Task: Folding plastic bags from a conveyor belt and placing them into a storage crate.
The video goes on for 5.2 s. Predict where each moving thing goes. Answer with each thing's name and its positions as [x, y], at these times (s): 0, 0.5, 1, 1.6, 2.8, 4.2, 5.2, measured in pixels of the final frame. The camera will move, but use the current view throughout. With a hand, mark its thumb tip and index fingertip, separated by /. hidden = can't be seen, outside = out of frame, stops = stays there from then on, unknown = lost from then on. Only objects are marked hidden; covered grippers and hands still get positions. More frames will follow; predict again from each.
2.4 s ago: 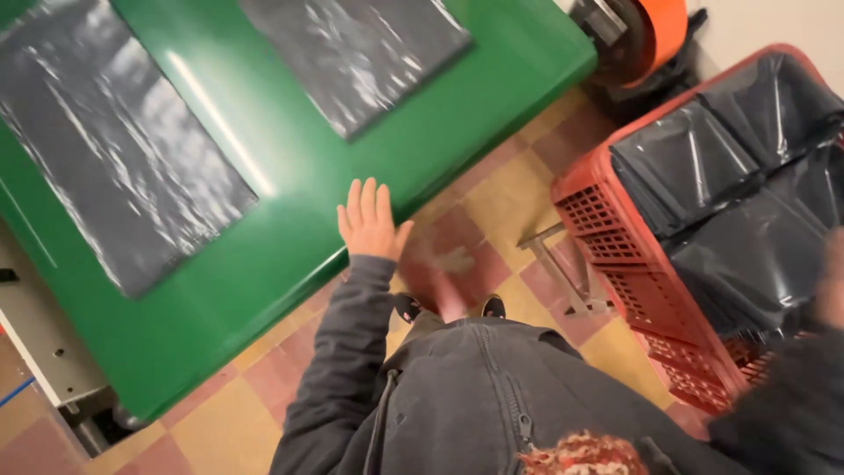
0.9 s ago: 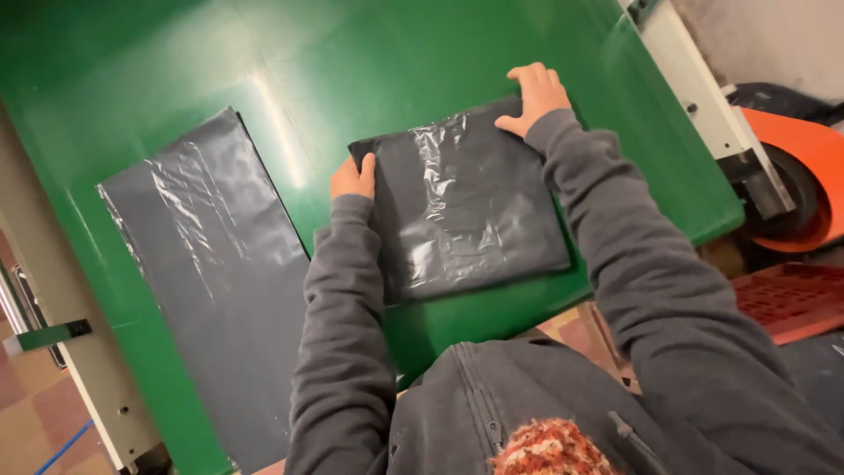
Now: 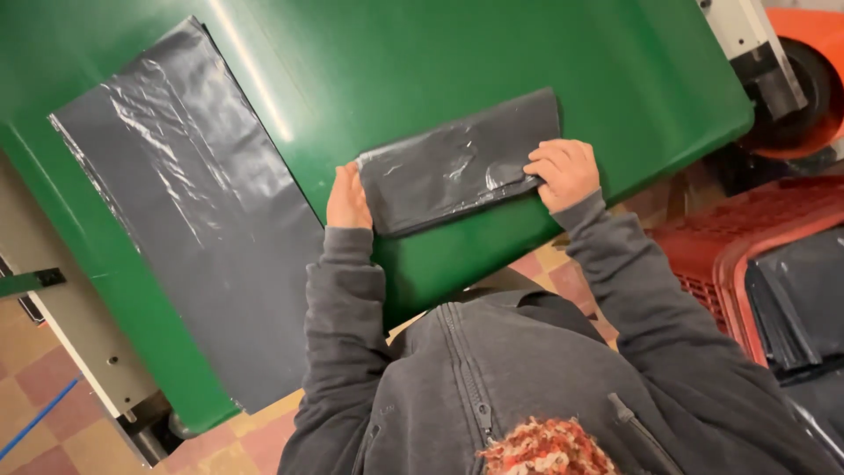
dark gray plastic bag: [458, 164] [463, 162] [515, 151] [522, 158] stops
dark gray plastic bag: [198, 218] [198, 218] [198, 218] [198, 218] [222, 172] [200, 244] [315, 212]
left hand: [353, 176]/[367, 163] [418, 232]/[419, 225] [467, 146]/[481, 176] [409, 256]/[382, 243] [144, 136]/[133, 136] [221, 286]/[211, 275] [291, 199]/[264, 194]
right hand: [543, 176]/[531, 169] [520, 199]/[504, 179] [514, 228]/[505, 212] [514, 227]/[530, 197] [272, 78]/[277, 64] [272, 266]/[233, 245] [347, 213]/[350, 210]

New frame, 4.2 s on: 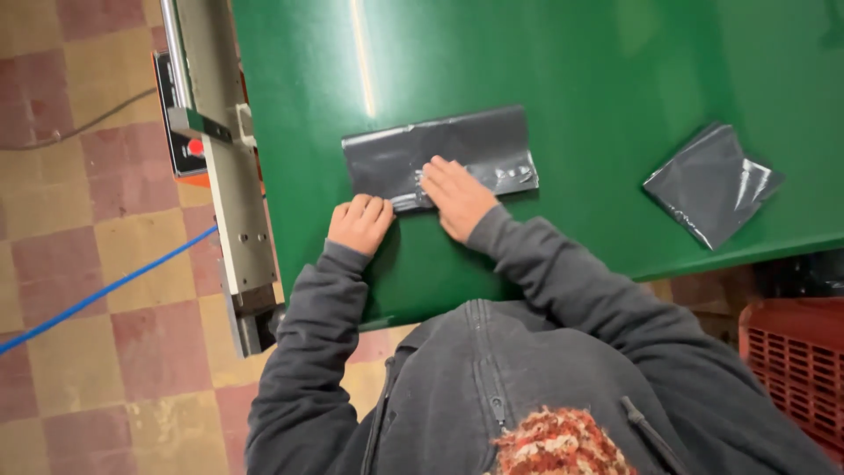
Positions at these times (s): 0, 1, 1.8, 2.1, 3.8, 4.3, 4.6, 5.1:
dark gray plastic bag: [712, 185] [712, 185] [699, 235] [746, 248] hidden hidden hidden hidden
dark gray plastic bag: [439, 156] [509, 170] [777, 219] outside outside stops
dark gray plastic bag: hidden hidden hidden hidden hidden [803, 108] [803, 108] [772, 165]
left hand: [388, 217]/[386, 203] [474, 157]/[449, 146] [712, 197]/[687, 177] [741, 229]/[749, 211] [660, 327]/[657, 318] [660, 308]/[657, 270] [651, 244]/[669, 208] [687, 267]/[690, 257]
right hand: [447, 210]/[427, 178] [508, 189]/[505, 189] [758, 230]/[803, 220] [811, 244]/outside outside [758, 239]/[783, 218] [770, 184]/[822, 182] outside

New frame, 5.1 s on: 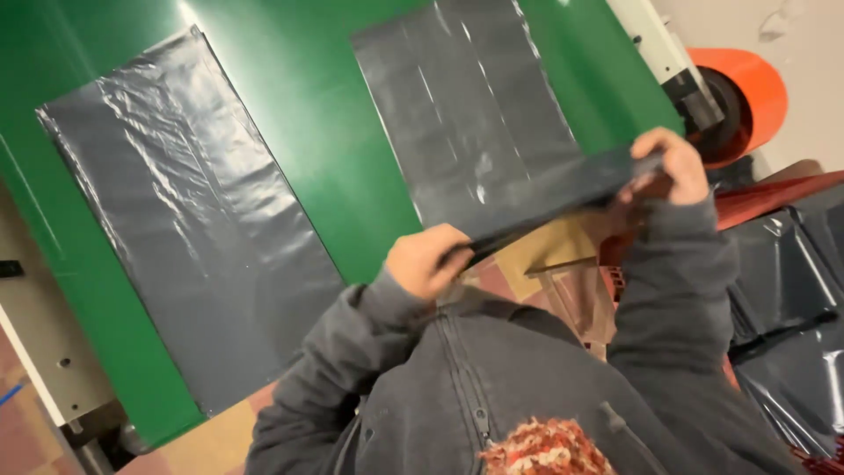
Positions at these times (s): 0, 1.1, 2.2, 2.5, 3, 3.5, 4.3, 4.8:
dark gray plastic bag: [475, 139] [509, 113] [536, 149] [542, 139] [499, 201] stops
dark gray plastic bag: [191, 224] [191, 224] [191, 224] [191, 224] [191, 224] [205, 263] [204, 169] [200, 179]
left hand: [463, 248]/[463, 237] [500, 120]/[509, 108] [504, 219]/[496, 212] [495, 127]/[494, 140] [443, 212]/[419, 193] [229, 404]/[194, 381] [43, 162]/[47, 168] [89, 168]/[53, 156]
right hand: [662, 150]/[636, 150] [542, 54]/[549, 31] [517, 225]/[501, 203] [558, 172]/[548, 166] [528, 213]/[548, 190] [335, 358]/[291, 338] [185, 97]/[191, 83] [187, 98]/[182, 76]

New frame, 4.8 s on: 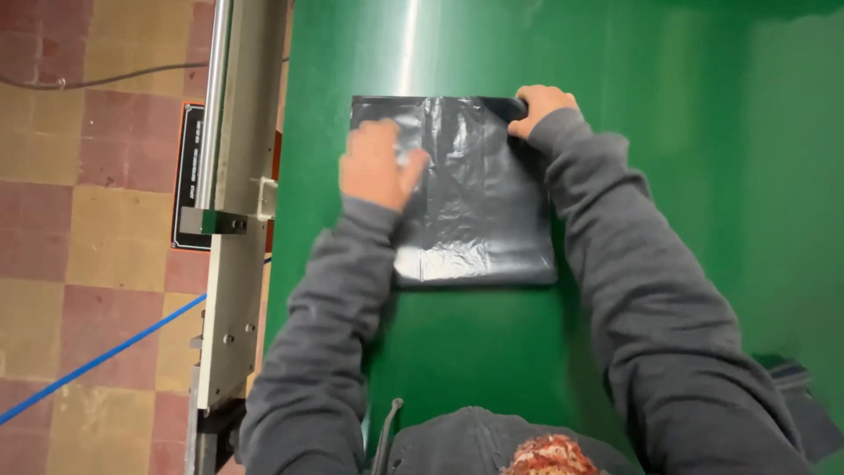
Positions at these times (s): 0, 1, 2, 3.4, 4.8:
dark gray plastic bag: [804, 402] [804, 402] [804, 402] outside hidden
dark gray plastic bag: [455, 191] [450, 295] [697, 419] outside outside
left hand: [421, 160]/[396, 134] [371, 320]/[367, 315] [630, 380]/[616, 372] outside outside
right hand: [511, 127]/[519, 107] [420, 344]/[409, 310] [669, 390]/[700, 371] outside unknown

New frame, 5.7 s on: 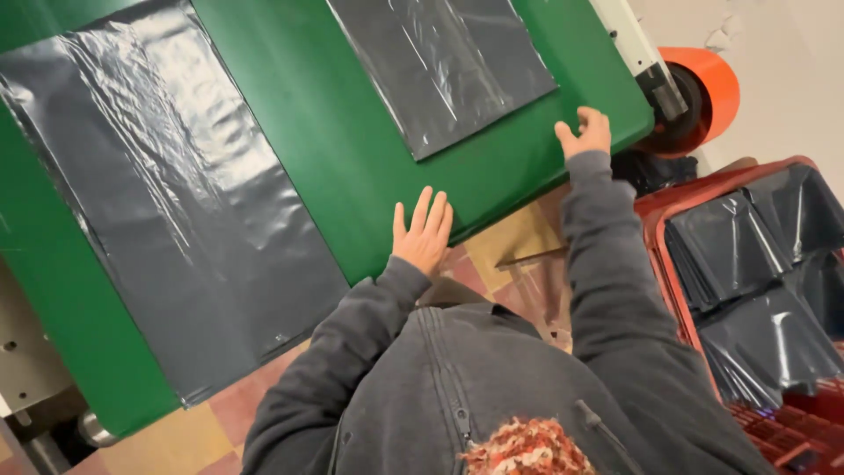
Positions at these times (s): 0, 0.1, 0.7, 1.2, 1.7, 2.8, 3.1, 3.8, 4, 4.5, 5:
dark gray plastic bag: [442, 63] [442, 63] [418, 58] [414, 142] [418, 120] [418, 133] [412, 141] [469, 154] stops
dark gray plastic bag: [171, 198] [171, 198] [171, 198] [171, 198] [171, 198] [171, 198] [171, 198] [171, 198] [171, 198] [164, 277] [181, 231]
left hand: [447, 248]/[445, 207] [453, 246]/[447, 198] [462, 200]/[429, 166] [363, 212]/[358, 204] [316, 72]/[304, 78] [368, 179]/[341, 157] [391, 212]/[387, 207] [432, 144]/[414, 148] [406, 180]/[378, 170] [218, 394]/[178, 371] [93, 268]/[86, 262]
right hand: [555, 127]/[579, 109] [542, 109]/[570, 90] [533, 83]/[553, 66] [585, 96]/[535, 126] [442, 6]/outside [498, 132]/[485, 125] [440, 201]/[413, 170] [501, 166]/[496, 162] [492, 179]/[509, 153] [311, 353]/[277, 341] [272, 194]/[273, 180]

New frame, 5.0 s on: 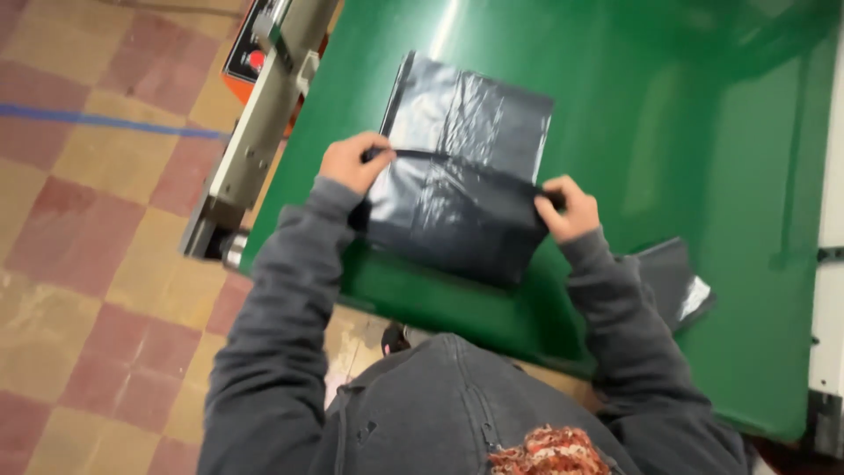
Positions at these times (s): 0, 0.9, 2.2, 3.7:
dark gray plastic bag: [670, 284] [670, 284] [670, 284] [644, 355]
dark gray plastic bag: [455, 178] [459, 164] [470, 245] [639, 333]
left hand: [393, 158]/[389, 150] [408, 107]/[439, 132] [461, 226]/[444, 217] [618, 336]/[638, 324]
right hand: [536, 201]/[544, 192] [510, 135]/[515, 122] [484, 270]/[480, 268] [663, 334]/[676, 292]

